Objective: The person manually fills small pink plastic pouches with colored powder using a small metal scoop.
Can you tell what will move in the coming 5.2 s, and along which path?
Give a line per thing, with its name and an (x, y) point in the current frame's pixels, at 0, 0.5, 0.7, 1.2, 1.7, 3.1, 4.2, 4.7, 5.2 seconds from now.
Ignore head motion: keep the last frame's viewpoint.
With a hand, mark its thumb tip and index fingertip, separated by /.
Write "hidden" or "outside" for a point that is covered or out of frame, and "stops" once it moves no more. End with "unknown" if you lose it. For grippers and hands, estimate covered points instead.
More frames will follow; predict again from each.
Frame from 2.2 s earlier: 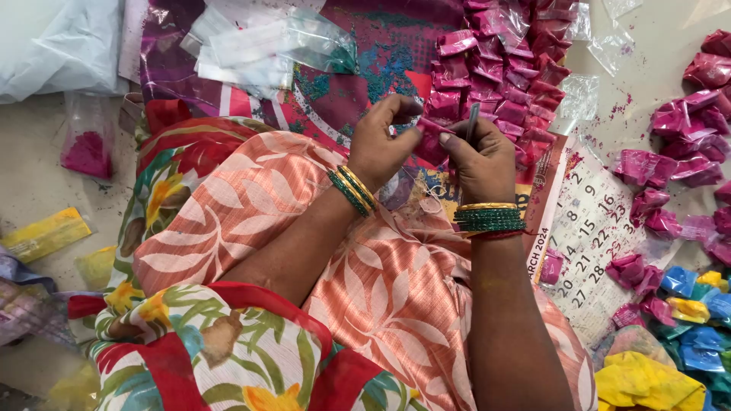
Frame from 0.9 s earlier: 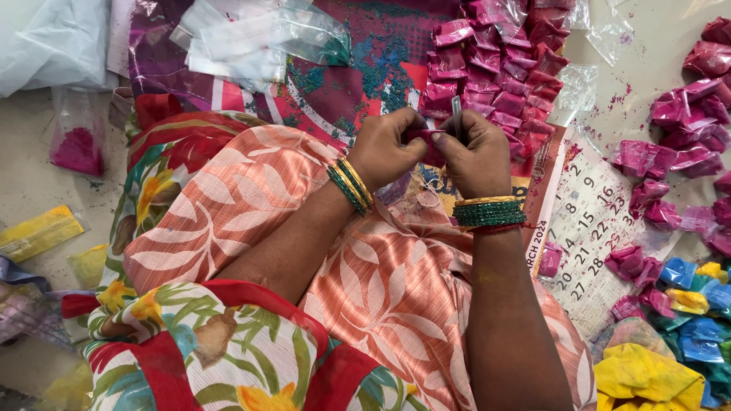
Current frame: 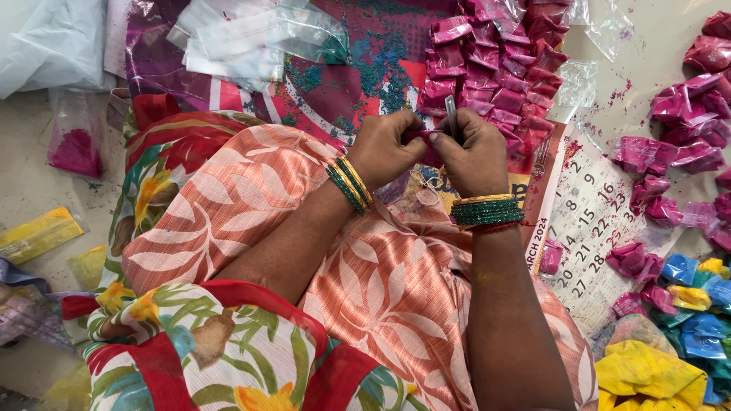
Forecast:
small slim metal tool: (451, 116) (450, 118) (446, 130) (478, 115) (472, 125) (438, 128) (465, 126) (442, 134) (424, 132)
right hand: (434, 136)/(439, 136) (434, 139)/(440, 137) (437, 142)/(442, 138) (448, 135)/(456, 126) (440, 133)/(446, 132) (434, 133)/(439, 132) (431, 136)/(429, 136) stops

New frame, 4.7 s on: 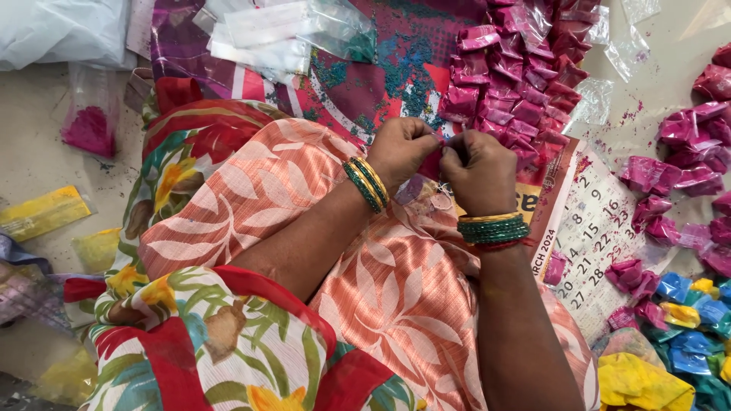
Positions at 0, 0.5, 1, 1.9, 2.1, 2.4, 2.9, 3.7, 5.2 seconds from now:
small pink powder pouch: (435, 158) (434, 153) (434, 149) (441, 145) (439, 146) (441, 149) (444, 143) (461, 112) (444, 139)
small slim metal tool: (466, 142) (447, 138) (460, 134) (484, 137) (473, 139) (471, 136) (504, 134) (481, 140) (471, 136)
left hand: (437, 139)/(438, 143) (437, 136)/(439, 139) (438, 133)/(441, 136) (437, 130)/(442, 130) (438, 132)/(443, 133) (441, 136)/(445, 137) (436, 128)/(441, 123) (436, 102)/(463, 119) (444, 122)/(445, 127)
right hand: (448, 148)/(453, 145) (447, 149)/(455, 144) (454, 139)/(461, 141) (461, 136)/(463, 133) (459, 138)/(461, 136) (459, 141)/(463, 139) (465, 135)/(465, 129) (461, 129)/(469, 125) (458, 135)/(464, 133)

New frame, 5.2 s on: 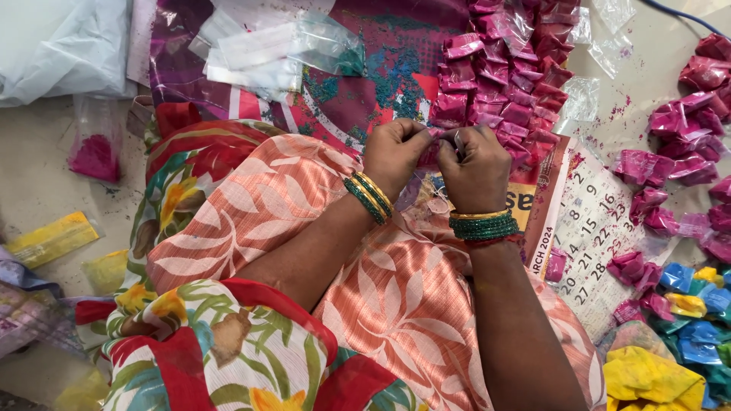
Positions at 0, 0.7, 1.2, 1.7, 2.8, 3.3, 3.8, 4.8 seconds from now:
small pink powder pouch: (433, 147) (430, 159) (437, 157) (420, 131) (437, 146) (439, 148) (452, 142) (432, 149)
small slim metal tool: (458, 143) (441, 147) (460, 139) (471, 132) (467, 138) (479, 132) (501, 129) (447, 148)
left hand: (431, 130)/(433, 135) (436, 141)/(437, 148) (434, 139)/(430, 147) (408, 113)/(404, 113) (433, 129)/(426, 130) (436, 132)/(430, 131) (447, 141)/(437, 131) (432, 139)/(428, 145)
right hand: (445, 143)/(451, 140) (443, 152)/(451, 144) (454, 147)/(464, 145) (471, 145)/(477, 138) (449, 139)/(454, 138) (452, 144)/(449, 146) (470, 131)/(466, 140) (444, 144)/(447, 139)

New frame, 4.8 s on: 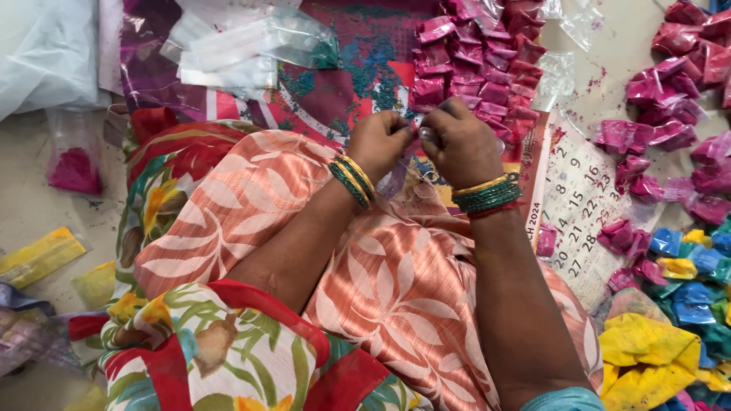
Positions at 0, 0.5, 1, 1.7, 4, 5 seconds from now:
small pink powder pouch: (413, 137) (416, 136) (420, 140) (435, 141) (463, 151) (449, 156)
small slim metal tool: (427, 135) (429, 124) (459, 118) (452, 128) hidden (467, 122)
left hand: (413, 128)/(410, 134) (411, 133)/(413, 136) (409, 128)/(411, 128) (427, 128)/(439, 120) (410, 122)/(406, 115) (429, 120)/(432, 111)
right hand: (425, 131)/(427, 125) (425, 135)/(426, 125) (428, 129)/(427, 122) (448, 146)/(452, 128) unknown

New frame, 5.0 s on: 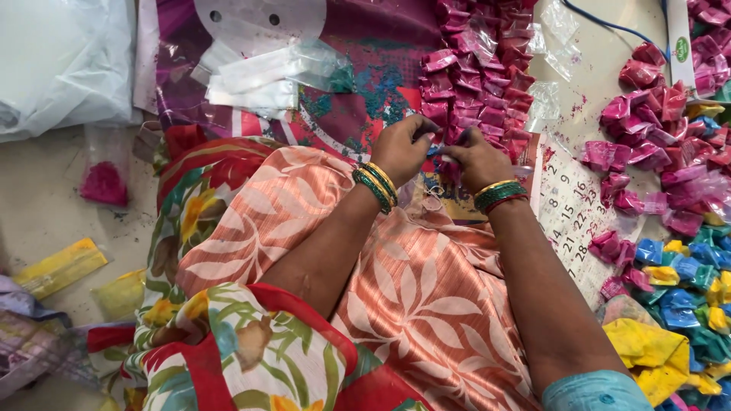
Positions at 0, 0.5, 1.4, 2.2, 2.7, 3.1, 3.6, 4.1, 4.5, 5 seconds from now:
small pink powder pouch: (449, 168) (461, 146) (455, 160) (442, 123) (430, 123) (432, 126) (441, 133) (445, 146) (434, 144) (432, 136)
small slim metal tool: (463, 138) (487, 140) (498, 135) (483, 136) (486, 150) (496, 144) (495, 138) (491, 137) (479, 129) (451, 130)
left hand: (432, 135)/(433, 127) (456, 155)/(453, 139) (448, 146)/(453, 147) (438, 128)/(436, 124) (412, 113)/(417, 111) (416, 114)/(420, 112) (422, 118)/(428, 118) (435, 135)/(439, 132) (423, 132)/(424, 135) (419, 125)/(421, 128)
right hand: (462, 157)/(445, 146) (473, 146)/(475, 135) (464, 154)/(462, 142) (466, 150)/(470, 134) (482, 147)/(464, 135) (478, 144)/(468, 134) (461, 135)/(460, 129) (462, 143)/(462, 136) (476, 149)/(473, 134) (454, 137)/(449, 126)

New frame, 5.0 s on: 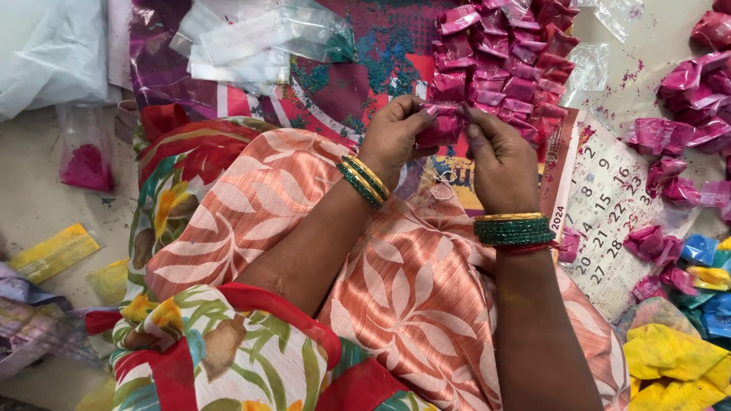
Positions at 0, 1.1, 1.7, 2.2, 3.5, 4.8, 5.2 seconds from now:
small pink powder pouch: (441, 126) (438, 129) (436, 131) (436, 129) (443, 141) (450, 143) (451, 131)
small slim metal tool: (467, 116) (450, 130) (445, 132) (446, 131) (485, 111) (491, 112) (498, 106)
left hand: (430, 108)/(433, 110) (431, 111)/(432, 112) (429, 113)/(430, 113) (430, 115)/(431, 114) (443, 115)/(445, 111) (443, 130)/(446, 121) (444, 119)/(442, 110)
right hand: (470, 126)/(465, 111) (452, 136)/(459, 145) (447, 138)/(444, 147) (448, 138)/(445, 146) (462, 132)/(466, 127) (463, 137)/(466, 128) (469, 131)/(470, 124)

